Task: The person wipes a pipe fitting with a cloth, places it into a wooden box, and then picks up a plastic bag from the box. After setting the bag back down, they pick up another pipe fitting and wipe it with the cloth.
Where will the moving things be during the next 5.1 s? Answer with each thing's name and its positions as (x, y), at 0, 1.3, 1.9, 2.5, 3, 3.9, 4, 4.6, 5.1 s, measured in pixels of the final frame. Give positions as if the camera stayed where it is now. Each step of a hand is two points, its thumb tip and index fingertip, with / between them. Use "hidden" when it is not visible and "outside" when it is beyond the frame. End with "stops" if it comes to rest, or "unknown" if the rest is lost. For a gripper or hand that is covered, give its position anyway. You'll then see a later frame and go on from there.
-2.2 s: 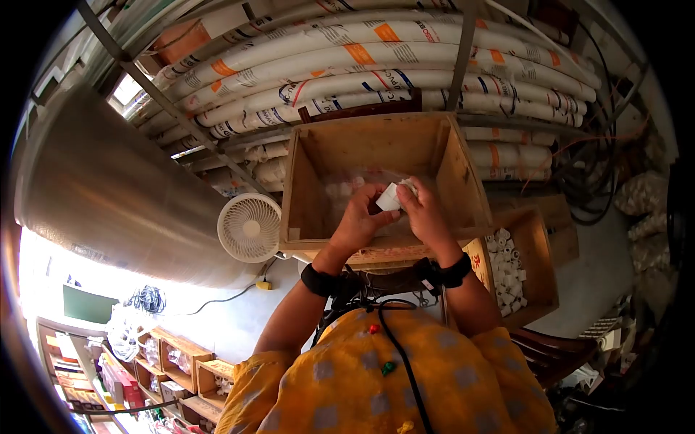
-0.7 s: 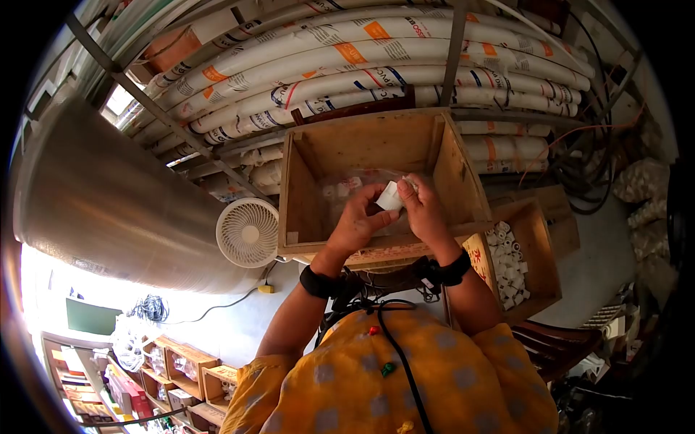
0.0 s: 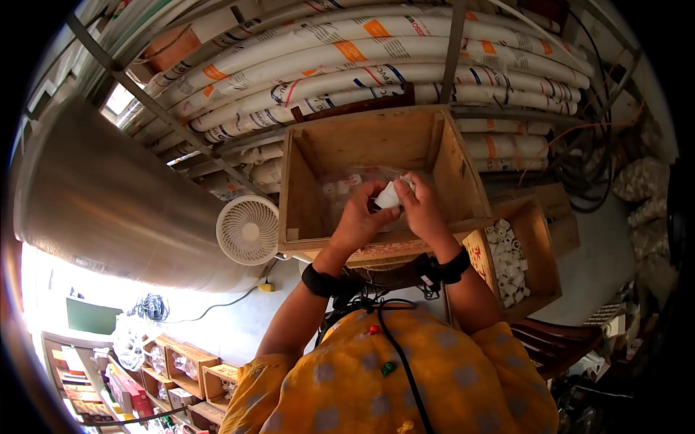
left hand: (396, 212)/(387, 188) (394, 211)/(383, 187) (395, 212)/(388, 190) (394, 208)/(389, 189) (393, 210)/(384, 189) (394, 210)/(389, 189) (392, 211)/(385, 188) (389, 209)/(382, 185) (386, 201)/(386, 188)
right hand: (395, 181)/(397, 183) (388, 187)/(391, 184) (408, 174)/(405, 182) (401, 180)/(402, 184) (399, 178)/(400, 181) (411, 172)/(404, 175) (412, 174)/(404, 174) (411, 173)/(405, 176) (402, 181)/(399, 177)

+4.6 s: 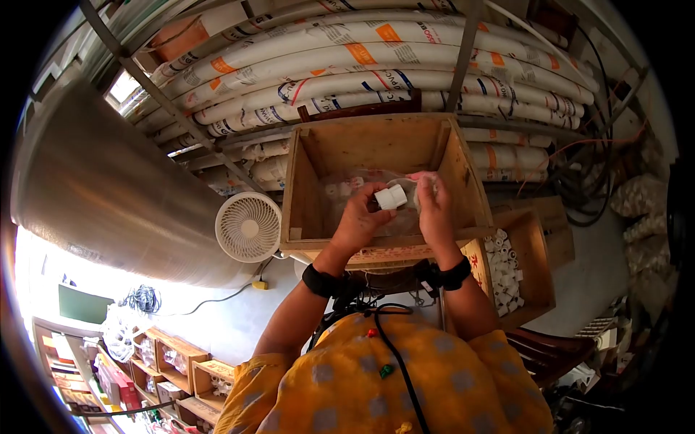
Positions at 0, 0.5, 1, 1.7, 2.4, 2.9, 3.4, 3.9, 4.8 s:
white pipe fitting: (391, 197) (390, 195) (418, 186) (523, 254) hidden hidden hidden hidden hidden
off-white cloth: (421, 192) (418, 191) (432, 200) (508, 266) (501, 269) (517, 222) (470, 208) (480, 207) (486, 200)
clear plastic bag with red print: (357, 189) (357, 189) (357, 189) (357, 189) (357, 189) (357, 189) (357, 189) (357, 189) (399, 205)
left hand: (395, 214)/(389, 189) (393, 206)/(393, 193) (381, 191)/(387, 187) (386, 197)/(389, 190) (364, 195)/(367, 189) (357, 204)/(359, 198) (379, 205)/(378, 203) (417, 223)/(413, 225) (391, 197)/(383, 193)
right hand: (419, 180)/(412, 182) (410, 187)/(406, 183) (440, 176)/(430, 173) (531, 258)/(526, 258) (510, 269)/(506, 271) (522, 203)/(519, 203) (463, 198)/(466, 191) (475, 196)/(480, 188) (483, 194)/(485, 185)

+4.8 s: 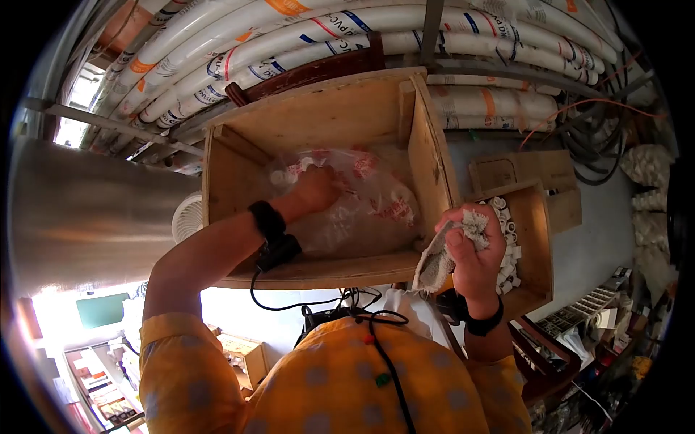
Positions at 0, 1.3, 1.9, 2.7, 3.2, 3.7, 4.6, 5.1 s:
white pipe fitting: hidden hidden hidden (351, 255) (308, 225) (313, 221) (323, 213) hidden
off-white cloth: (451, 244) (452, 244) (451, 243) (448, 249) (330, 258) (341, 225) (370, 200) (325, 247)
clear plastic bag with red print: (350, 202) (350, 193) (331, 182) (301, 190) stops
left hand: (339, 193)/(331, 184) (389, 216)/(405, 206) (376, 220)/(385, 212) (342, 262)/(351, 226) (312, 210)/(332, 198) (330, 228)/(339, 205) (305, 212)/(320, 202) (310, 217)/(331, 195)
right hand: (447, 234)/(456, 214) (445, 234)/(456, 213) (439, 237)/(451, 217) (461, 224)/(453, 212) (328, 263)/(342, 215) (338, 236)/(361, 210) (375, 209)/(383, 207) (326, 255)/(350, 222)

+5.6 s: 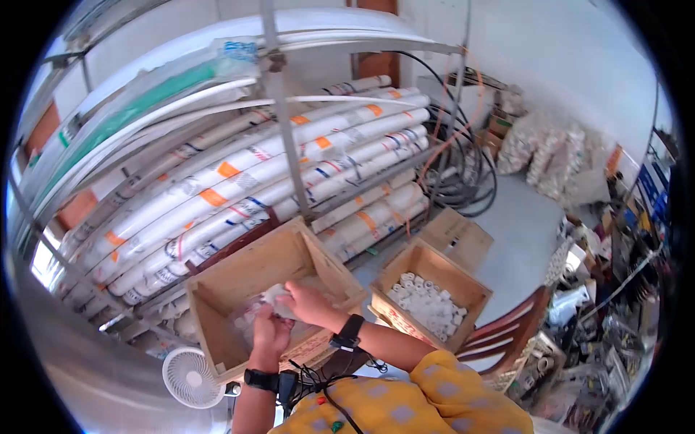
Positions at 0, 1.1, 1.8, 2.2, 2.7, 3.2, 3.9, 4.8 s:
off-white cloth: (278, 298) (287, 293) (292, 290) (278, 298) (280, 291) (283, 291) (281, 292) (280, 303)
right hand: (279, 297)/(290, 291) (284, 287)/(287, 291) (290, 280)/(293, 284) (275, 297)/(278, 291) (281, 293)/(282, 291) (285, 290)/(285, 285) (280, 294)/(281, 284) (279, 302)/(277, 294)

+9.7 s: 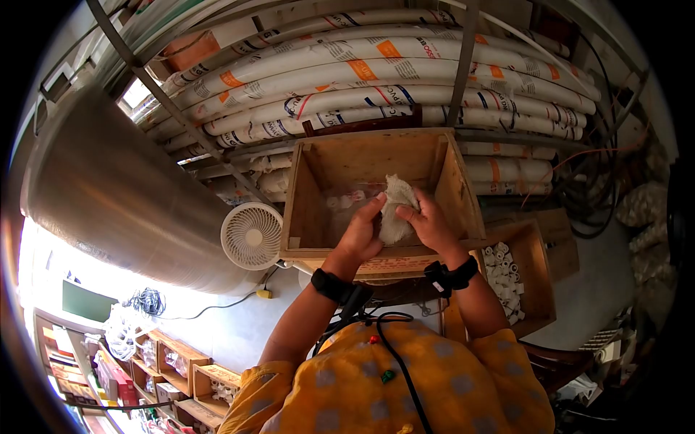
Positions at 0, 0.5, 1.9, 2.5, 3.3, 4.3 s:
left hand: (379, 195)/(397, 193) (382, 196)/(399, 195) (383, 203)/(397, 203) (379, 201)/(393, 204) (392, 207)/(401, 209) (382, 204)/(394, 211)

